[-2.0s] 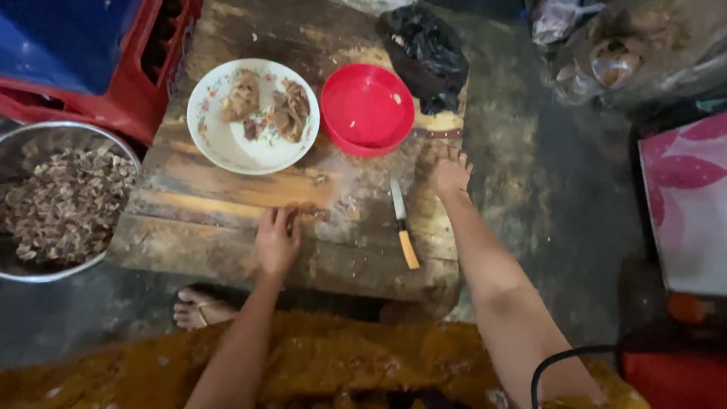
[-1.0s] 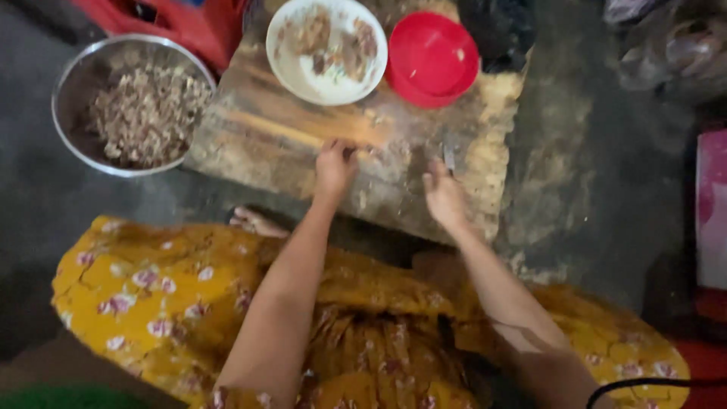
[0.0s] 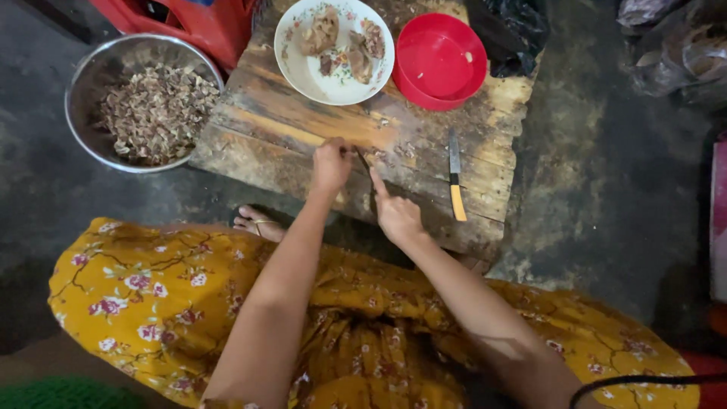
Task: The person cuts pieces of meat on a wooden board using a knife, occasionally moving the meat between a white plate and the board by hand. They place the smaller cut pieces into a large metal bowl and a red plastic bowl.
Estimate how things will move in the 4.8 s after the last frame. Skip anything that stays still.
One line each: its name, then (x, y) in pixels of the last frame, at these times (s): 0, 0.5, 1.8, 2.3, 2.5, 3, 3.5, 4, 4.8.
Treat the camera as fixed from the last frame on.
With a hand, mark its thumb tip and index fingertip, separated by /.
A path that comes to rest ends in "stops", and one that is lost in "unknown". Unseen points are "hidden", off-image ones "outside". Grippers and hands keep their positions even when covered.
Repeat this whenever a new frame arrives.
dark-handled knife: (366, 165) (358, 159) (362, 165) (358, 165) (357, 163) (400, 148) (430, 137) (424, 135) (441, 105)
small brown meat strip: (353, 150) (353, 148) (358, 152) (355, 149) (356, 149) (383, 150) (413, 151) (392, 141) hidden
left hand: (348, 152)/(346, 149) (348, 153)/(348, 152) (347, 155)/(349, 154) (345, 154)/(345, 153) (343, 152)/(345, 152) (362, 143)/(353, 124) (418, 160)/(415, 138) (382, 115)/(364, 93) (305, 136)/(324, 117)
right hand: (381, 200)/(376, 169) (373, 185)/(363, 148) (378, 197)/(366, 159) (374, 199)/(371, 167) (368, 198)/(364, 162) (398, 177)/(405, 147) (439, 168)/(445, 140) (423, 162)/(423, 134) (441, 140)/(453, 115)

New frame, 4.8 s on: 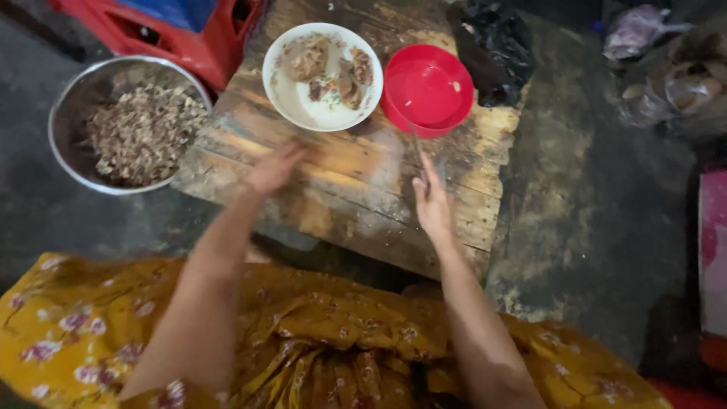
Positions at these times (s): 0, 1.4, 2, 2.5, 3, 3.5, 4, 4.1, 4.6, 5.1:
dark-handled knife: (417, 145) (435, 126) (364, 152) (326, 187) (338, 206) (343, 207) (340, 200) (345, 215) stops
white floral bowl: (323, 77) (312, 94) (294, 112) stops
red plastic bowl: (427, 90) (417, 120) (403, 127) stops
small dark meat piece: (317, 91) (317, 91) (288, 109) (263, 125) (332, 186) (334, 192) (330, 188) (334, 193) stops
left hand: (287, 170)/(307, 152) (306, 140)/(278, 122) (285, 133)/(293, 121) (276, 132)/(269, 118) (332, 189)/(331, 182) (329, 194)/(333, 190) (329, 193)/(329, 191) (329, 192)/(329, 189) (330, 195)/(334, 191) (326, 195)/(326, 194)
right hand: (418, 179)/(428, 156) (433, 148)/(437, 149) (368, 177)/(372, 168) (336, 204)/(340, 191) (347, 238)/(352, 212) (350, 234)/(360, 221) (353, 234)/(356, 210) (353, 242)/(360, 223) (353, 250)/(353, 230) (350, 243)/(358, 229)

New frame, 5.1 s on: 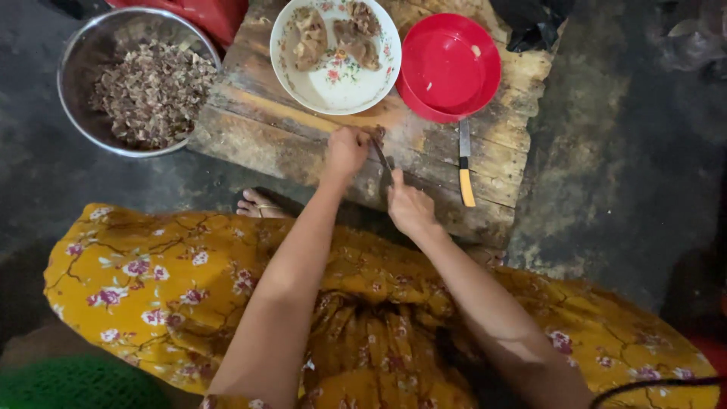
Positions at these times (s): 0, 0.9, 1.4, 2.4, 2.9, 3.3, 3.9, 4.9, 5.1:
dark-handled knife: (382, 157) (397, 158) (429, 120) (393, 121) (394, 131) (369, 115) (382, 147) (385, 152) (377, 142)
large flat meat piece: (358, 47) (358, 47) (358, 47) (365, 35) (360, 21) (343, 67) (368, 122) stops
left hand: (362, 139)/(362, 138) (371, 136)/(368, 124) (330, 115)/(331, 99) (349, 37)/(357, 16) (366, 25)/(362, 23) (333, 65)/(328, 61) (365, 129)/(362, 118) (358, 128)/(354, 110) (351, 120)/(351, 113)
right hand: (390, 187)/(398, 173) (402, 195)/(411, 188) (425, 151)/(432, 151) (405, 149)/(409, 138) (407, 154)/(409, 141) (376, 138)/(379, 119) (388, 173)/(398, 162) (391, 181)/(400, 165) (382, 168)/(391, 157)

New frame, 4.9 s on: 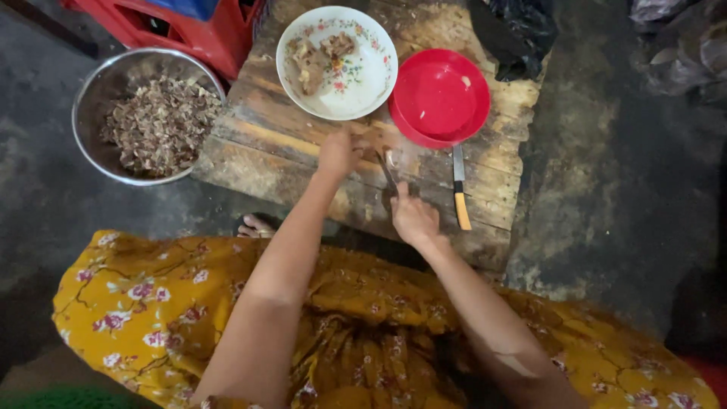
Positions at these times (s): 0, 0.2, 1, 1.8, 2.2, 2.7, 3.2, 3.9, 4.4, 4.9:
dark-handled knife: (386, 173) (378, 164) (365, 149) (369, 158) (368, 155) (374, 172) (381, 170) (378, 172) (385, 168) (377, 165)
left hand: (361, 151)/(356, 135) (354, 144)/(354, 137) (357, 150)/(352, 144) (353, 149)/(353, 150) (354, 153)/(353, 150) (352, 152)/(352, 144) (366, 158)/(368, 157) (365, 164)/(366, 161) (369, 168)/(363, 166) (374, 166)/(364, 161)
right hand: (393, 200)/(402, 185) (384, 188)/(392, 178) (381, 176)/(379, 153) (386, 187)/(382, 173) (381, 188)/(378, 162) (388, 203)/(388, 187) (392, 200)/(399, 193) (382, 198)/(388, 187) (392, 197)/(402, 183) (387, 195)/(397, 188)

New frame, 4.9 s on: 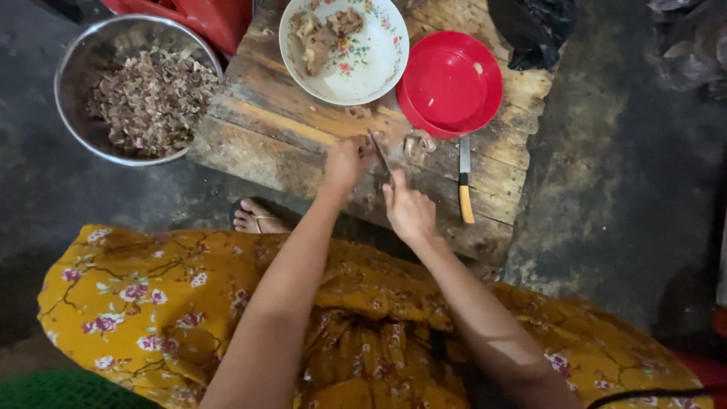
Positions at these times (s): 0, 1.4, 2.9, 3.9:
dark-handled knife: (379, 155) (375, 153) (372, 161) (380, 174)
left hand: (375, 155)/(365, 150) (362, 149)/(362, 149) stops
right hand: (388, 187)/(398, 180) (386, 183)/(392, 172) (381, 182)/(382, 169) (395, 202)/(395, 185)

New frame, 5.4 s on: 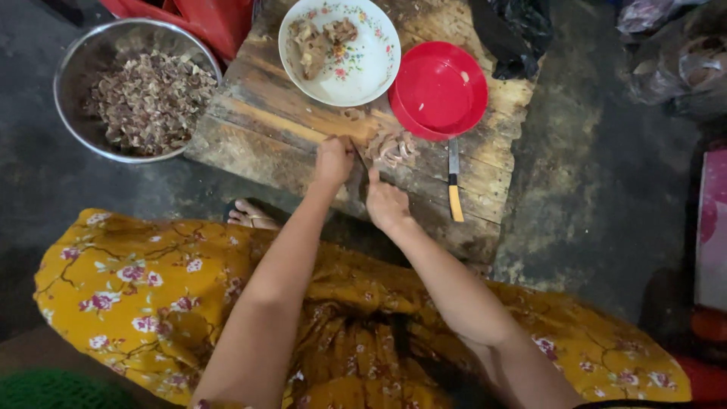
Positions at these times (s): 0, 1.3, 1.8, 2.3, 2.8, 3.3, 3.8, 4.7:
dark-handled knife: (360, 157) (354, 163) (412, 187) (392, 170) (392, 172) (389, 172) (386, 168) (380, 167)
large flat meat piece: (351, 145) (341, 142) (373, 143) (364, 140) hidden hidden hidden hidden
left hand: (347, 151)/(348, 148) (338, 143)/(338, 141) (371, 153)/(378, 132) (359, 148)/(363, 133) (360, 147)/(364, 141) (355, 140)/(360, 122) (357, 146)/(358, 131) (347, 153)/(351, 133)
right hand: (377, 189)/(376, 174) (372, 194)/(373, 178) (416, 212)/(424, 211) (400, 195)/(410, 184) (398, 200)/(408, 190) (396, 200)/(406, 193) (392, 195)/(401, 188) (385, 198)/(394, 182)

